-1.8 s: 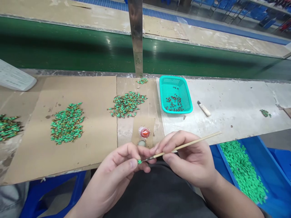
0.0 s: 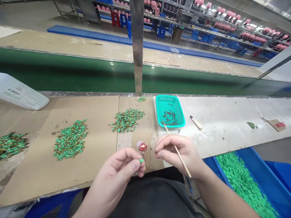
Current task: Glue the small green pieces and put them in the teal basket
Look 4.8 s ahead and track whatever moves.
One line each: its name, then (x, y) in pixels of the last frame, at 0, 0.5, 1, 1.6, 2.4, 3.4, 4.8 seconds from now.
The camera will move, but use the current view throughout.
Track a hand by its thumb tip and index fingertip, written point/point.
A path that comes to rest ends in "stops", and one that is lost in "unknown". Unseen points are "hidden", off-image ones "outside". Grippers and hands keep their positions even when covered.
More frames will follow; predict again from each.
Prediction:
thin wooden glue brush: (176, 149) (177, 162) (175, 163) (173, 167) (174, 168) (170, 167) (182, 187)
small green plastic piece: (141, 160) (149, 166) (149, 167) (148, 167) (147, 168) (147, 166) hidden
tiny dark brown part: (156, 153) (155, 163) (152, 166) (150, 167) (150, 168) (148, 166) hidden
left hand: (142, 158)/(139, 166) (149, 165)/(142, 172) (148, 164)/(144, 171) (149, 167)/(145, 171) (145, 167)/(141, 176) (147, 166)/(146, 173) (128, 120)/(124, 115)
right hand: (153, 154)/(155, 155) (153, 165)/(154, 166) (153, 169)/(151, 169) (154, 168)/(148, 171) (152, 167)/(149, 172) (151, 166)/(147, 174) (166, 178)/(165, 183)

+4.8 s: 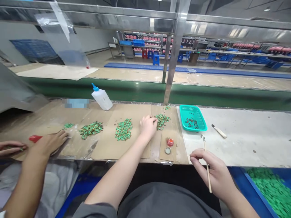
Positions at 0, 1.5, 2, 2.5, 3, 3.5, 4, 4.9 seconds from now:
thin wooden glue brush: (207, 165) (186, 136) (192, 135) (196, 136) (196, 137) (198, 137) stops
small green plastic piece: hidden (162, 141) (164, 140) (171, 144) (172, 144) (172, 147) stops
left hand: (158, 120)/(155, 117) (167, 142)/(160, 143) (167, 138)/(163, 146) (174, 141)/(171, 147) (173, 141)/(170, 148) (174, 144)/(170, 151) stops
right hand: (193, 157)/(192, 161) (178, 137)/(180, 140) (181, 136)/(182, 139) (184, 141)/(185, 140) (182, 143)/(183, 141) stops

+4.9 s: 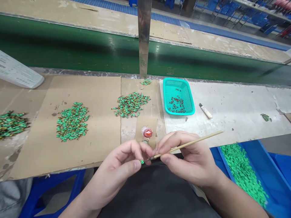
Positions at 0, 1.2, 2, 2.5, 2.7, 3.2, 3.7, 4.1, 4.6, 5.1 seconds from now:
thin wooden glue brush: (186, 145) (184, 145) (175, 100) (173, 100) (182, 106) (185, 162) (182, 164) (181, 165) (187, 166) (181, 167)
small green plastic piece: (142, 162) (142, 161) (135, 155) (132, 152) (134, 153) (151, 158) stops
right hand: (159, 157)/(159, 160) (159, 159)/(162, 159) (165, 103)/(166, 98) (164, 103)/(165, 98) (168, 103)/(168, 106) (158, 158)/(155, 161) (161, 162)/(154, 162) (159, 162)/(152, 164) (159, 161)/(157, 166) (158, 162)/(154, 169)

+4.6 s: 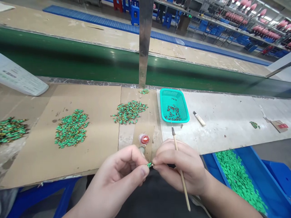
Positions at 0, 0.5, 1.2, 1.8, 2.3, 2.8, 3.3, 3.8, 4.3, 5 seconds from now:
thin wooden glue brush: (180, 168) (175, 170) (173, 171) (172, 170) (179, 156) (196, 160) (191, 143) (172, 129) (166, 129) (170, 135)
small green plastic piece: hidden hidden hidden hidden hidden hidden hidden (126, 143) (129, 145) (134, 149)
left hand: (152, 163)/(142, 178) (149, 159)/(141, 175) (149, 159)/(139, 174) (152, 164)/(141, 171) (142, 136)/(138, 142) (94, 119)/(90, 115) (84, 115)/(81, 115) (129, 144)/(125, 146) (128, 145)/(125, 149) (137, 146)/(133, 153)
right hand: (155, 164)/(153, 169) (154, 165)/(150, 172) (153, 164)/(149, 173) (153, 162)/(149, 173) (160, 148)/(158, 150) (187, 150)/(169, 145) (171, 133)/(164, 133) (161, 131)/(159, 132) (154, 134)/(156, 136) (157, 139)/(158, 139)

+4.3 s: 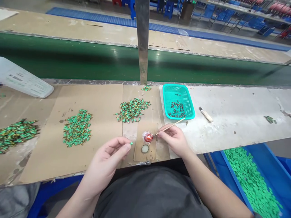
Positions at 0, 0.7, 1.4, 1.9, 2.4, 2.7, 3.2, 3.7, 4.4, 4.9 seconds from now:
thin wooden glue brush: (170, 127) (175, 133) (180, 147) (180, 147) (181, 146) (181, 146) (184, 147) (186, 152) (191, 154) (189, 151)
small green plastic piece: (132, 144) (137, 147) (143, 159) (143, 160) stops
left hand: (131, 144)/(129, 147) (139, 145)/(137, 152) (145, 155)/(142, 166) (145, 155)/(142, 165) (144, 157)/(142, 165) (145, 157)/(142, 166) (144, 159)/(142, 168) (146, 157)/(144, 166) (144, 158)/(143, 168) (145, 157)/(145, 164)
right hand: (158, 132)/(159, 133) (160, 137)/(162, 137) (160, 155)/(160, 155) (159, 157)/(157, 158) (158, 157)/(156, 156) (157, 157)/(156, 158) (159, 158)/(158, 159) (156, 161)/(158, 164) stops

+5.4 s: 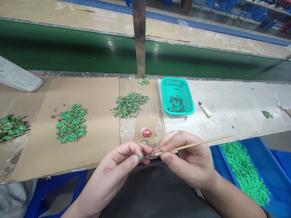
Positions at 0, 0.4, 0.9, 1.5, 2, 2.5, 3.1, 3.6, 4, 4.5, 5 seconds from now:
thin wooden glue brush: (188, 147) (221, 112) (176, 96) (181, 94) (190, 151) (182, 162) (176, 162) (178, 161) (179, 163) (174, 162) (174, 162)
small green plastic piece: (140, 158) (132, 147) (132, 147) (131, 147) (145, 154) (147, 157) stops
tiny dark brown part: hidden hidden hidden hidden (160, 149) (151, 157) (148, 156) (149, 155) (150, 159) stops
left hand: (140, 153)/(142, 161) (133, 143)/(130, 158) unknown
right hand: (158, 157)/(162, 158) (208, 100)/(191, 102) (169, 98)/(170, 93) (169, 95)/(170, 92) (156, 153)/(159, 154) (152, 156)/(153, 163) (150, 158)/(148, 168) (150, 155)/(149, 163) (149, 160)/(152, 165) stops

